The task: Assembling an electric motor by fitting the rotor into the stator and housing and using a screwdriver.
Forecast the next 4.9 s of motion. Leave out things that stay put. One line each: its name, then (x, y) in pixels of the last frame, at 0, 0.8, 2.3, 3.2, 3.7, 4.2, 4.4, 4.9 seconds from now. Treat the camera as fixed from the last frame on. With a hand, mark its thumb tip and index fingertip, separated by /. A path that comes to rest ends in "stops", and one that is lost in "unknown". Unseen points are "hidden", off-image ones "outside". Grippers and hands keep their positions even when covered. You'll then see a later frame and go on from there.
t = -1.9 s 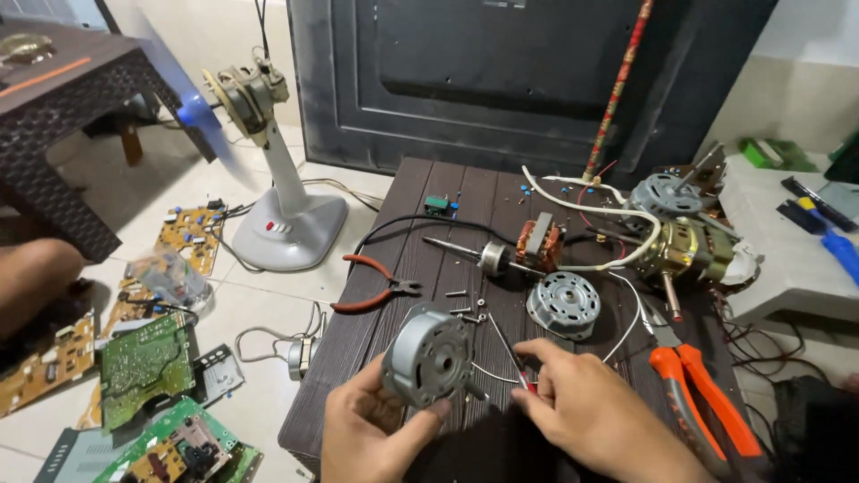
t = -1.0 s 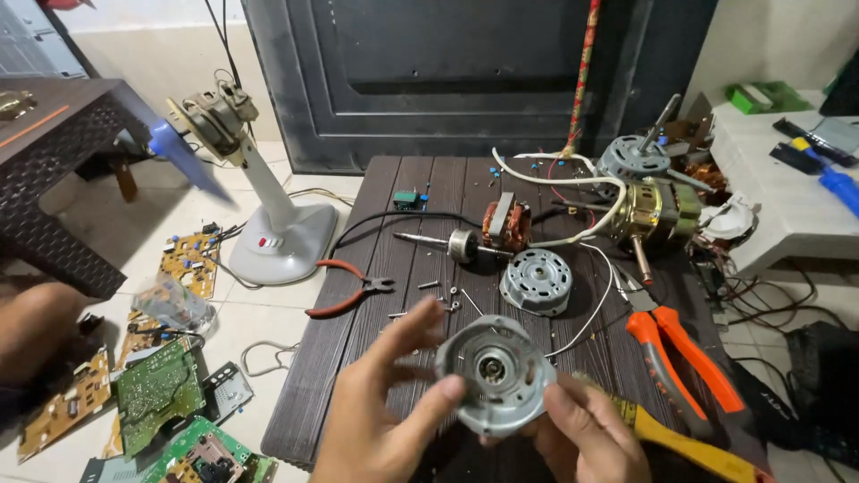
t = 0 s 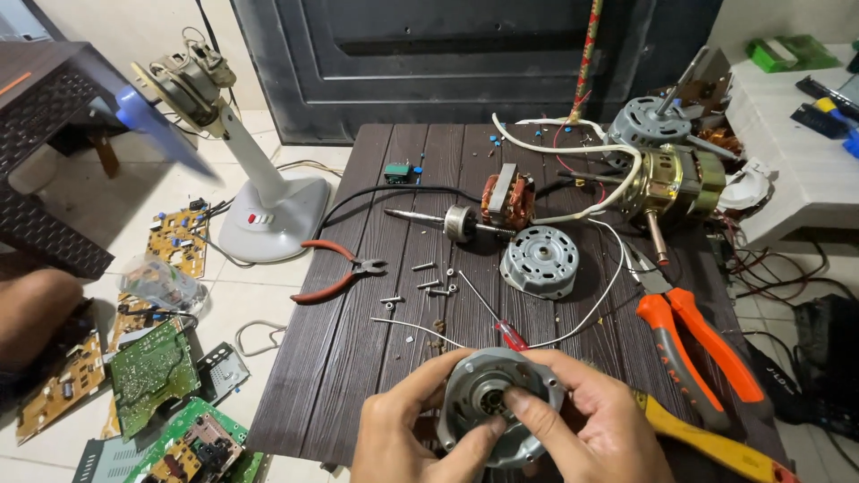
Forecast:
grey motor end housing with side rod: (498, 407) (473, 401) (447, 414) (401, 402) (393, 397) (400, 396) (389, 390) (324, 338)
red-handled screwdriver: (502, 326) (502, 326) (502, 326) (500, 326) (485, 413) (484, 407) (498, 404) (539, 323)
left hand: (494, 427)/(485, 359) (474, 409)/(461, 366) (436, 409)/(424, 384) (409, 381)/(400, 367) (423, 382)/(392, 353) (428, 384)/(398, 353) (406, 375)/(385, 340) (320, 320)/(329, 304)
right hand: (510, 395)/(496, 367) (487, 391)/(474, 358) (467, 414)/(487, 361) (498, 346)/(509, 310) (525, 427)/(495, 394) (518, 422)/(489, 394) (538, 412)/(506, 385) (537, 355)/(536, 321)

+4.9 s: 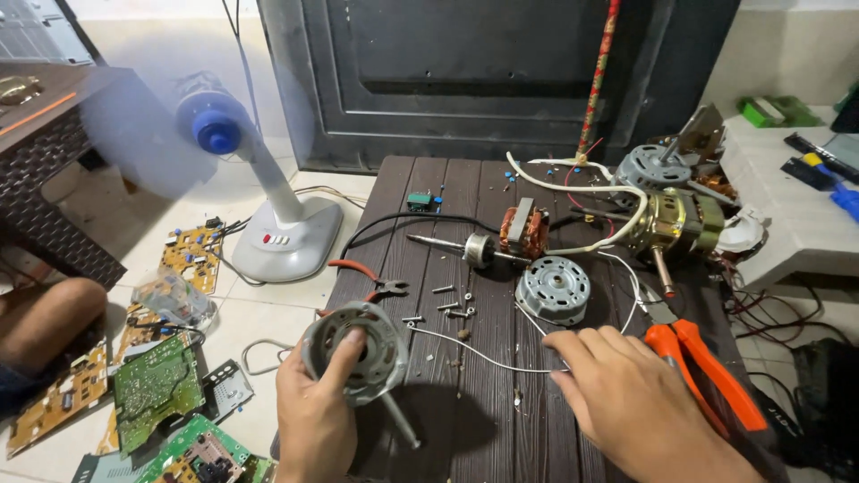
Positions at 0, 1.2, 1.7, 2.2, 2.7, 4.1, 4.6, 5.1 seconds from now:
grey motor end housing with side rod: (356, 352) (359, 186) (412, 189) (433, 198) (442, 207) (444, 180) (432, 189) (432, 201)
metal rotor with shaft: (478, 251) (485, 239) (492, 216) (505, 210) (512, 206) (524, 200) (502, 215) (496, 219)
left hand: (355, 334)/(360, 320) (343, 171)/(349, 177) (388, 187)/(399, 185) (405, 186)/(424, 174) (412, 178)/(450, 201) (428, 231)/(445, 205) (441, 203)/(406, 147) (438, 212)/(421, 175)
right hand: (553, 380)/(552, 347) (470, 260)/(493, 231) (491, 236)/(485, 191) (514, 234)/(491, 195) (521, 212)/(491, 190) (500, 215)/(533, 182) (482, 234)/(510, 197) (482, 237)/(486, 202)

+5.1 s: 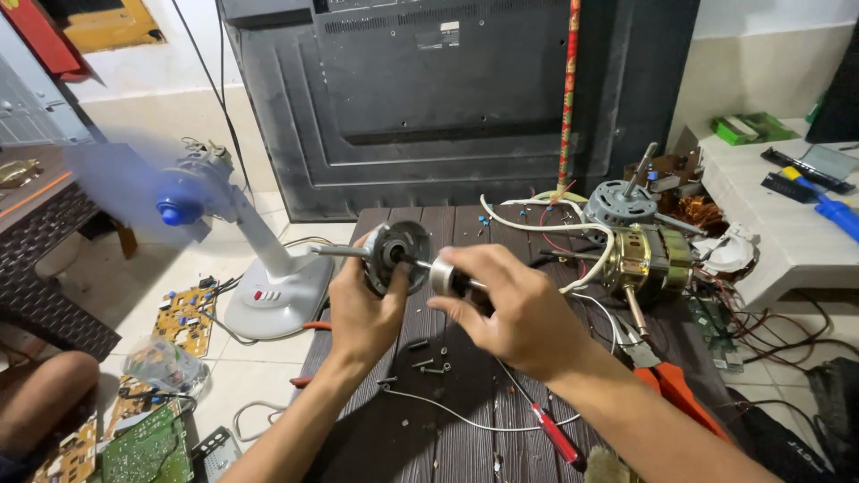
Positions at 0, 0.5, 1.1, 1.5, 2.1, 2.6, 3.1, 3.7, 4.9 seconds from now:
grey motor end housing with side rod: (396, 256) (395, 258) (420, 276) (434, 278) (451, 268) (447, 282) (426, 272) (418, 275) (415, 283)
metal rotor with shaft: (448, 276) (442, 275) (439, 281) (455, 283) (481, 264) (490, 274) (449, 274) (439, 277) (440, 291)
left hand: (403, 267)/(384, 232) (400, 272)/(385, 236) (432, 298)/(430, 244) (456, 325)/(441, 245) (452, 306)/(366, 230) (456, 341)/(418, 238) (395, 274)/(418, 235) (424, 320)/(418, 233) (383, 270)/(438, 247)
right hand: (437, 295)/(437, 261) (441, 299)/(423, 285) (440, 297)/(426, 285) (464, 302)/(445, 263) (462, 290)/(464, 235) (469, 298)/(464, 249) (443, 303)/(447, 245) (436, 300)/(439, 249) (422, 317)/(439, 269)

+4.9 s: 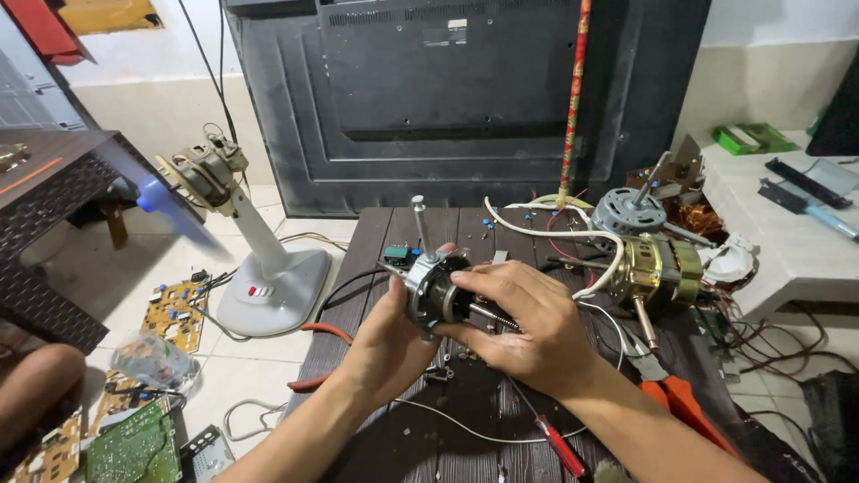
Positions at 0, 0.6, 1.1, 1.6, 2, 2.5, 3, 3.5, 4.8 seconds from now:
grey motor end housing with side rod: (428, 291) (433, 280) (415, 294) (394, 287) (392, 290) (385, 287) (391, 290) (417, 298) (420, 290)
metal rotor with shaft: (456, 301) (453, 288) (437, 299) (419, 284) (417, 288) (408, 286) (408, 287) (431, 298) (438, 300)
copper-wound stator: (501, 262) (501, 262) (501, 262) (501, 262) (501, 262) (477, 288) (464, 287) (442, 296) (446, 310)
left hand: (395, 277)/(452, 252) (425, 294)/(440, 247) (412, 305)/(455, 280) (404, 273)/(420, 273) (401, 273)/(422, 276) (385, 268)/(417, 272) (353, 263)/(415, 270) (383, 264)/(454, 267) (413, 275)/(460, 282)
right hand: (436, 328)/(456, 278) (442, 326)/(469, 268) (441, 329)/(451, 278) (516, 362)/(546, 314) (512, 379)/(532, 323) (480, 329)/(498, 252) (484, 298)/(458, 257) (466, 311)/(438, 283) (453, 323)/(451, 272)

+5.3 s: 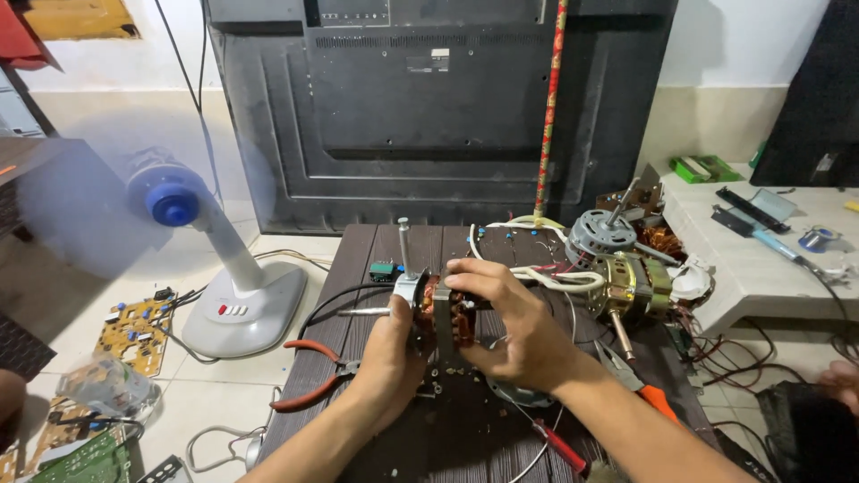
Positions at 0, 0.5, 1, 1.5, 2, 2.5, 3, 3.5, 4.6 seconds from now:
left hand: (398, 300)/(454, 300) (379, 294)/(468, 298) (389, 297)/(459, 285) (439, 325)/(459, 300) (403, 297)/(460, 287) (420, 311)/(439, 278) (416, 307)/(452, 286) (418, 311)/(447, 290) (401, 294)/(438, 281)
right hand: (450, 342)/(450, 282) (442, 349)/(438, 285) (444, 347)/(432, 292) (445, 351)/(435, 291) (447, 347)/(443, 287) (442, 355)/(440, 289) (449, 353)/(437, 286) (444, 357)/(431, 292) (441, 343)/(431, 279)

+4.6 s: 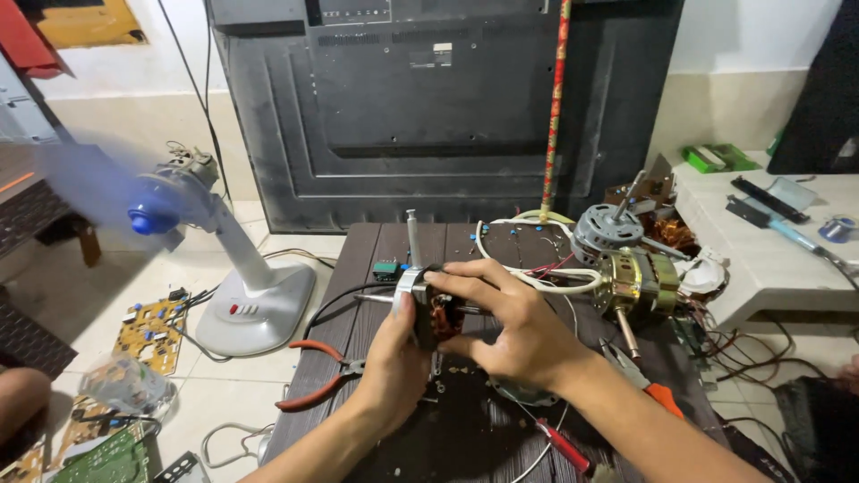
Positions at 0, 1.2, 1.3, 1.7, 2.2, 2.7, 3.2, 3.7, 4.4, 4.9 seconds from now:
grey motor end housing with side rod: (408, 298) (395, 297) (398, 296) (401, 297) (391, 288) (397, 288) (394, 290) (401, 289) (382, 287) (385, 290)
metal rotor with shaft: (429, 306) (429, 297) (433, 298) (438, 302) (424, 297) (431, 304) (432, 300) (422, 298) (417, 285) (413, 293)
copper-wound stator: (436, 314) (425, 303) (429, 303) (432, 303) (420, 300) (426, 302) (424, 304) (423, 302) (408, 288) (411, 295)
thin white wire: (558, 425) (557, 412) (557, 406) (562, 417) (541, 454) (549, 418) (541, 452) (541, 452) (541, 452) hidden
left hand: (403, 294)/(441, 280) (415, 284)/(424, 299) (419, 284)/(427, 298) (423, 300)/(442, 288) (401, 292)/(432, 279) (403, 296)/(437, 284) (410, 295)/(436, 276) (387, 276)/(441, 270) (368, 273)/(417, 264) (371, 275)/(423, 271)
right hand: (442, 344)/(430, 280) (528, 313)/(515, 313) (525, 297)/(507, 303) (493, 299)/(521, 326) (507, 415)/(520, 316) (509, 364)/(516, 334) (449, 349)/(414, 257) (436, 329)/(402, 259) (464, 352)/(522, 344) (415, 345)/(428, 276)

